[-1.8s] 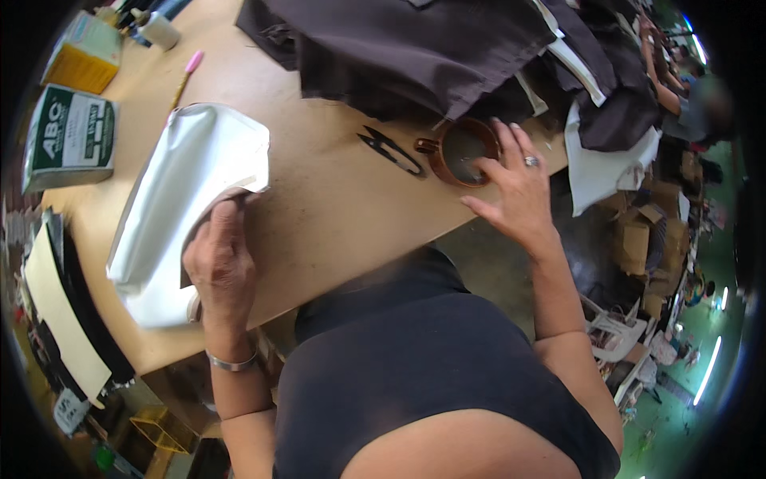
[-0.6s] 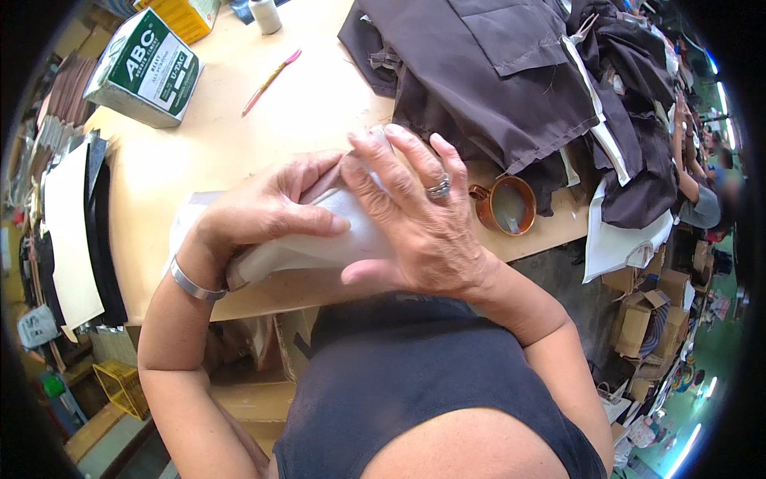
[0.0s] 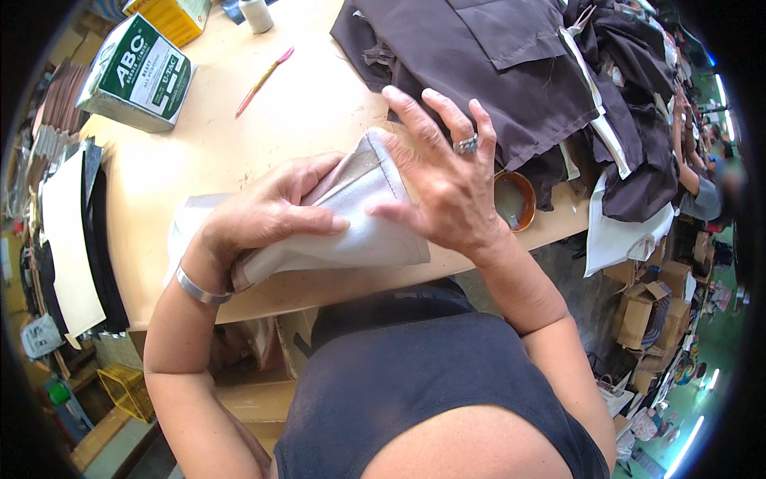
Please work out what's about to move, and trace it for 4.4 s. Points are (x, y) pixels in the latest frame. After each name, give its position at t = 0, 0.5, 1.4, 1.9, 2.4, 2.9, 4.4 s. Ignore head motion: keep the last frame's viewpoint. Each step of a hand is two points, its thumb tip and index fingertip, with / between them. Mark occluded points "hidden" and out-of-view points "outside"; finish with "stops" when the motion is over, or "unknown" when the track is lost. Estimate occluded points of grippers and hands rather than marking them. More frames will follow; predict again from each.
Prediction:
white leather bag shell with pink inside: (317, 239) (314, 238) (312, 246) (289, 247) (279, 197) (226, 243) (263, 214)
brown mug of glue: (512, 200) (512, 200) (512, 200) (512, 200) (512, 200) (512, 200) (407, 169)
left hand: (351, 227)/(372, 171) (347, 219)/(367, 161) (343, 229)/(362, 168) (358, 220)/(367, 154) (229, 288)/(218, 265) (156, 329)/(149, 300) (331, 282)/(321, 280)
right hand: (362, 215)/(383, 134) (356, 234)/(366, 151) (378, 243)/(388, 167) (401, 196)/(413, 127) (398, 75)/(418, 18) (431, 90)/(422, 68) (428, 203)/(420, 169)

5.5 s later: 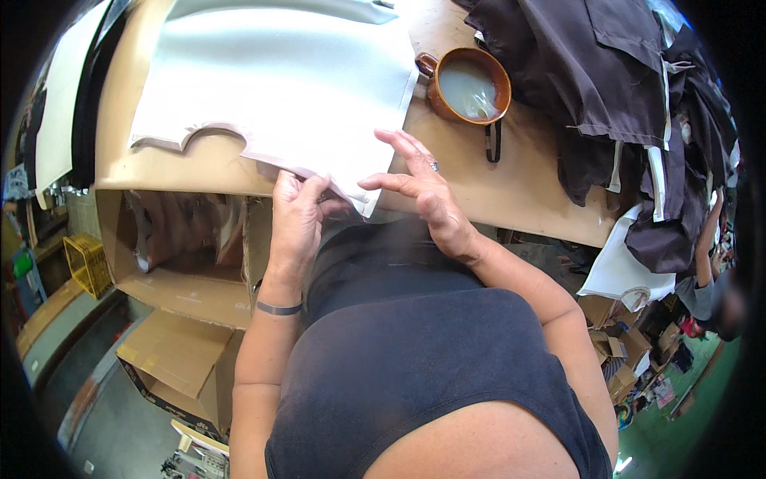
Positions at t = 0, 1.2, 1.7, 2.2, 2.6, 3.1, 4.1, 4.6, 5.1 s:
white leather bag shell with pink inside: (287, 84) (292, 95) (295, 100) (293, 108) (292, 109) (287, 108) (283, 108) (278, 89) (274, 68)
left hand: (323, 171)/(320, 156) (346, 205)/(337, 201) (336, 201)/(340, 201) (329, 201)/(330, 200) (327, 196)/(322, 186) (328, 197)/(322, 184) (328, 193)/(322, 184) (335, 191)/(326, 176) (343, 146)/(352, 125)
right hand: (420, 202)/(369, 182) (392, 190)/(365, 157) (374, 215)/(350, 189) (376, 235)/(350, 206) (379, 243)/(360, 199) (388, 252)/(366, 206) (381, 261)/(362, 206) (477, 132)/(486, 89) (485, 157)/(498, 126)

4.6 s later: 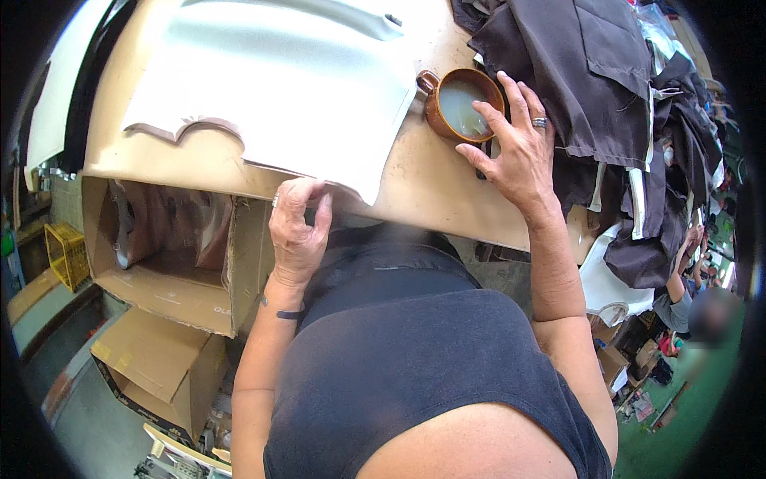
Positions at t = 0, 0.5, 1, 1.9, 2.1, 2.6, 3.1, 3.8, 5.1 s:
white leather bag shell with pink inside: (281, 90) (280, 69) (282, 61) (288, 68) (289, 65) (289, 63) (288, 66) (286, 67) (281, 71)
black thread snips: (483, 162) (483, 162) (483, 162) (499, 160) (500, 197) (411, 158) (464, 189) (474, 186) (474, 186)
left hand: (327, 197)/(320, 181) (339, 153)/(350, 133) (355, 157)/(354, 139) (386, 169)/(388, 148) (394, 153)/(387, 148) (387, 132)/(382, 132) (362, 197)/(366, 190) (346, 167)/(347, 150) (360, 119)/(368, 126)
right hand: (468, 148)/(480, 108) (474, 173)/(489, 144) (386, 170)/(369, 137) (497, 179)/(526, 137) (491, 209)/(516, 164) (402, 174)/(431, 111) (450, 201)/(474, 156) (380, 185)/(400, 133) (358, 187)/(380, 123)

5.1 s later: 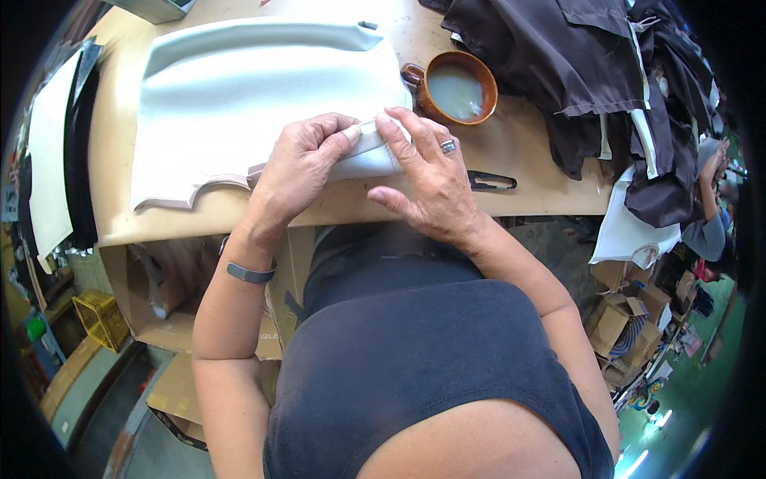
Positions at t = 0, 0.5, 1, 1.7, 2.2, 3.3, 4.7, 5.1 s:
white leather bag shell with pink inside: (266, 105) (264, 104) (266, 95) (262, 92) (259, 94) (246, 99) (132, 23) (109, 81)
left hand: (357, 133)/(367, 136) (341, 118)/(361, 126) (355, 139)/(365, 124) (336, 119)/(358, 115) (339, 122)/(361, 114) (335, 133)/(357, 117) (249, 218)/(262, 220) (100, 235)/(104, 224)
right hand: (373, 199)/(378, 132) (351, 203)/(366, 128) (435, 130)/(470, 98) (343, 197)/(363, 119) (349, 176)/(375, 109) (368, 166)/(394, 106) unknown

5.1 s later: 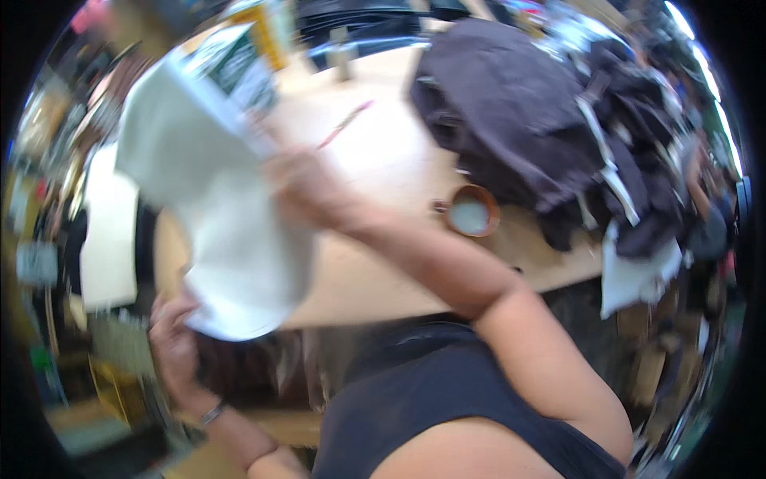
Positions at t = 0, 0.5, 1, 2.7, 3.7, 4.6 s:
white leather bag shell with pink inside: (221, 198) (229, 230) (243, 245) stops
white leather bag shell with pink inside: (634, 275) (634, 275) (616, 272) hidden (337, 233) (352, 232)
left hand: (191, 316)/(196, 309) (249, 285)/(248, 269) (397, 230)/(402, 217) (584, 227)/(549, 138) (383, 340)/(397, 307) (417, 288)/(429, 265)
right hand: (275, 185)/(254, 144) (569, 172)/(585, 148) (657, 268)/(670, 277) unknown

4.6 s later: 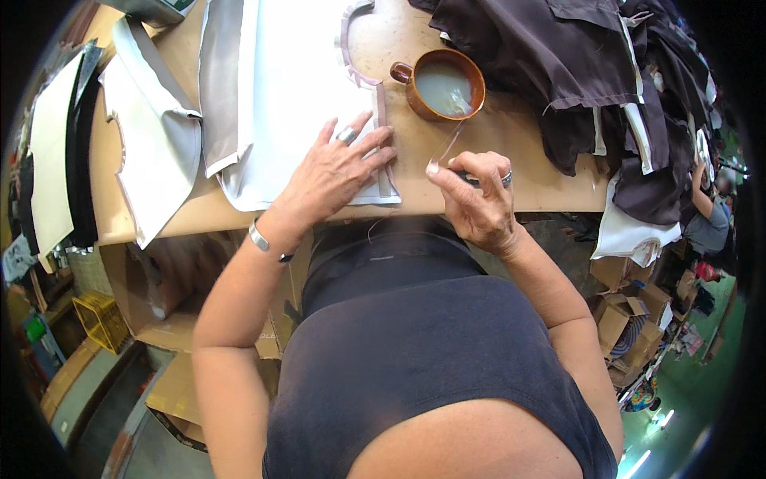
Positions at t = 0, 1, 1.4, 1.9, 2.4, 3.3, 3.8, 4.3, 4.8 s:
white leather bag shell with pink inside: (299, 102) (312, 53) (307, 75) (303, 108) (315, 92) (322, 78) (324, 83) (329, 76) (328, 123)
black thread snips: (469, 178) (502, 182) stops
left hand: (370, 178)/(388, 149) (331, 126)/(336, 120) (287, 96)/(287, 57) (361, 230)/(360, 177) (352, 203)/(371, 180) (347, 182)/(375, 145) (364, 180)/(391, 133) (348, 174)/(378, 139) (315, 279)/(331, 245)
right hand: (454, 188)/(435, 167) (389, 205)/(446, 91) (347, 146)/outside (405, 216)/(412, 125) (373, 160)/(304, 122) (371, 211)/(369, 136) (401, 188)/(384, 169) (395, 183)/(394, 135) (439, 121)/(427, 45)

